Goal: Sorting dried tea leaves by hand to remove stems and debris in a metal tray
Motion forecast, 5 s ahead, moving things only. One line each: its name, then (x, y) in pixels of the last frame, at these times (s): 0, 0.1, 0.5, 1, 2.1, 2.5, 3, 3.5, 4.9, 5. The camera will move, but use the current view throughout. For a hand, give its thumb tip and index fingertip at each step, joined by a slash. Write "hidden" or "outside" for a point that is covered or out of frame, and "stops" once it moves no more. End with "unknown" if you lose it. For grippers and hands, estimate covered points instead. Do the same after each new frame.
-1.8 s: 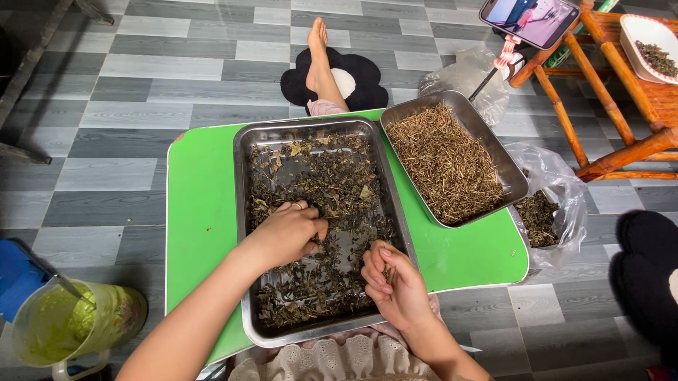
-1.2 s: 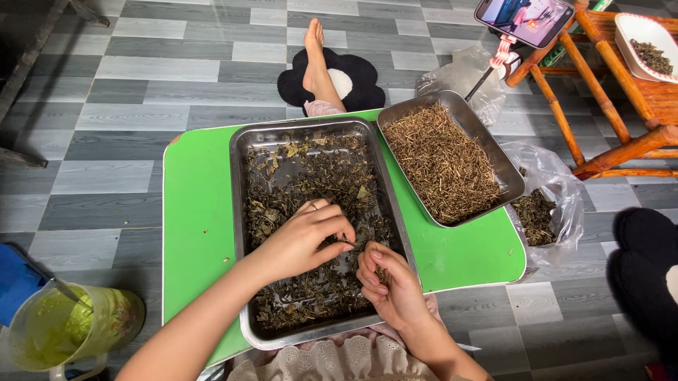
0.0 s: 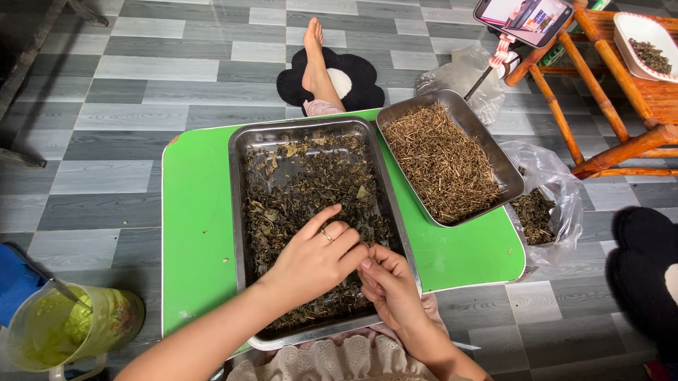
left hand: (357, 244)/(357, 251) (355, 243)/(357, 249) (334, 227)/(342, 213) (313, 239)/(323, 232) (343, 244)/(350, 235) (330, 248)/(337, 242) (343, 243)/(341, 238) (358, 261)/(359, 252) (302, 270)/(300, 266) (302, 267)/(297, 268)
right hand: (361, 262)/(365, 270) (363, 259)/(369, 270) (378, 262)/(378, 273) (379, 256)/(377, 277) (369, 266)/(373, 279) (377, 269)/(377, 281) (367, 259)/(368, 274) (365, 258)/(368, 267) (374, 255)/(384, 279) (374, 255)/(384, 279)

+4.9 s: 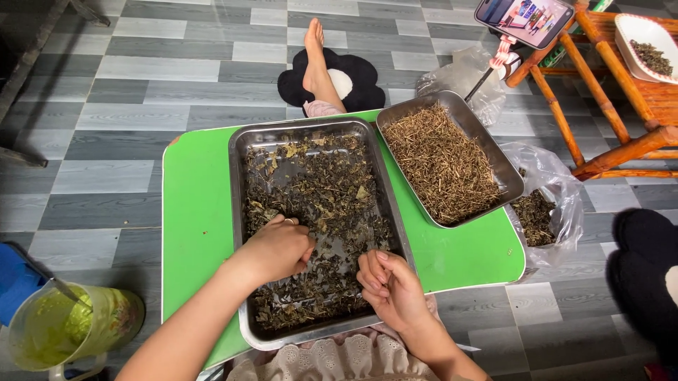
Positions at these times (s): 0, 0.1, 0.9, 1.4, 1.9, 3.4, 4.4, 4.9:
small bunch of tea stems: (388, 279) hidden hidden hidden hidden (388, 280) (371, 283) (372, 283)
left hand: (303, 270)/(300, 266) (303, 267)/(298, 268) (369, 274)/(375, 264) (374, 277)/(361, 266) (324, 242)/(335, 238) (318, 264)/(321, 252) (363, 273)/(363, 268) (360, 269)/(365, 268)
right hand: (375, 256)/(384, 280) (374, 256)/(384, 280) (376, 256)/(382, 279) (370, 260)/(371, 281) (377, 254)/(383, 273) (374, 258)/(380, 276) (367, 250)/(359, 271) (369, 253)/(357, 271)

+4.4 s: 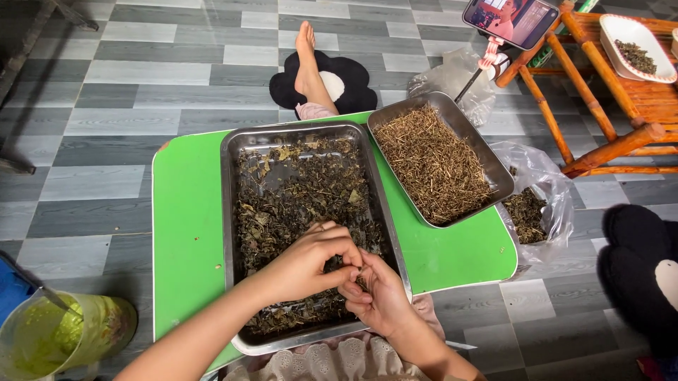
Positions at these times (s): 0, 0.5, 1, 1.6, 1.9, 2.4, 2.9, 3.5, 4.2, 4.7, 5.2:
left hand: (354, 275)/(354, 270) (351, 271)/(356, 269) (352, 264)/(351, 259) (322, 240)/(338, 230) (315, 278)/(315, 269) (326, 266)/(323, 264) (337, 248)/(332, 249) (340, 251)/(343, 244) (353, 260)/(355, 255) (357, 264)/(357, 260) (356, 262)/(356, 261)
right hand: (359, 251)/(351, 272) (361, 254)/(349, 273) (355, 263)/(357, 281) (368, 274)/(366, 283) (356, 265)/(362, 283) (356, 263)/(362, 276) (360, 256)/(359, 272) (354, 261)/(357, 274) (353, 266)/(360, 276) (351, 271)/(349, 272) (350, 277)/(350, 276)

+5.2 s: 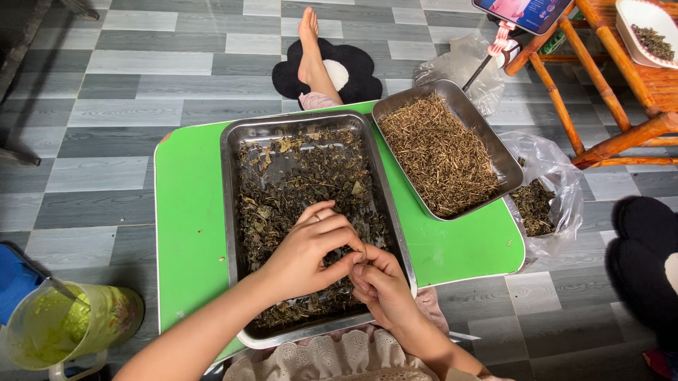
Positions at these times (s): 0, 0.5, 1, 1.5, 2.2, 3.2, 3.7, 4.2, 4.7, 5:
small bunch of tea stems: hidden hidden (370, 274) (369, 276) (365, 277) (392, 263) (393, 264) (389, 264) stops
left hand: (359, 254)/(360, 254) (354, 242)/(352, 243) (365, 264)/(371, 258) (362, 267)/(362, 262) (360, 267)/(355, 265) (331, 283)/(338, 274) (312, 240)/(316, 237) (316, 275)/(320, 276) (328, 264)/(328, 261) (329, 253)/(339, 241)
right hand: (354, 269)/(354, 268) (354, 260)/(356, 272) (371, 240)/(355, 264) (375, 236)/(349, 251) (366, 240)/(345, 262) (388, 234)/(389, 257) (387, 237)/(388, 257) (382, 238)/(384, 258) (374, 241)/(377, 261) (375, 243)/(378, 261)

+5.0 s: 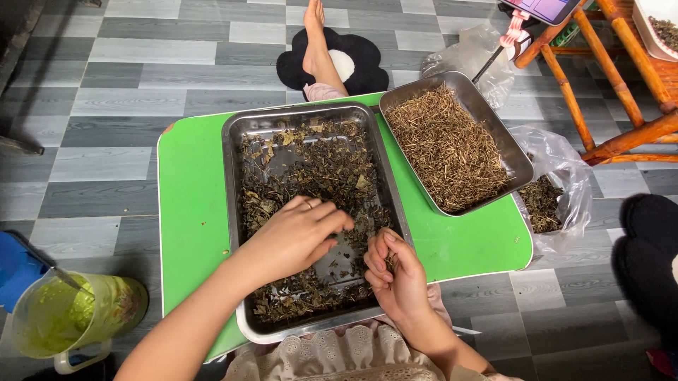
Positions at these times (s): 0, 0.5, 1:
small bunch of tea stems: (392, 261) (390, 264) (377, 276)
left hand: (334, 247)/(344, 235) (332, 267)/(333, 257) (342, 257)/(344, 249)
right hand: (381, 238)/(384, 256) (379, 239)/(382, 257) (357, 254)/(365, 268)

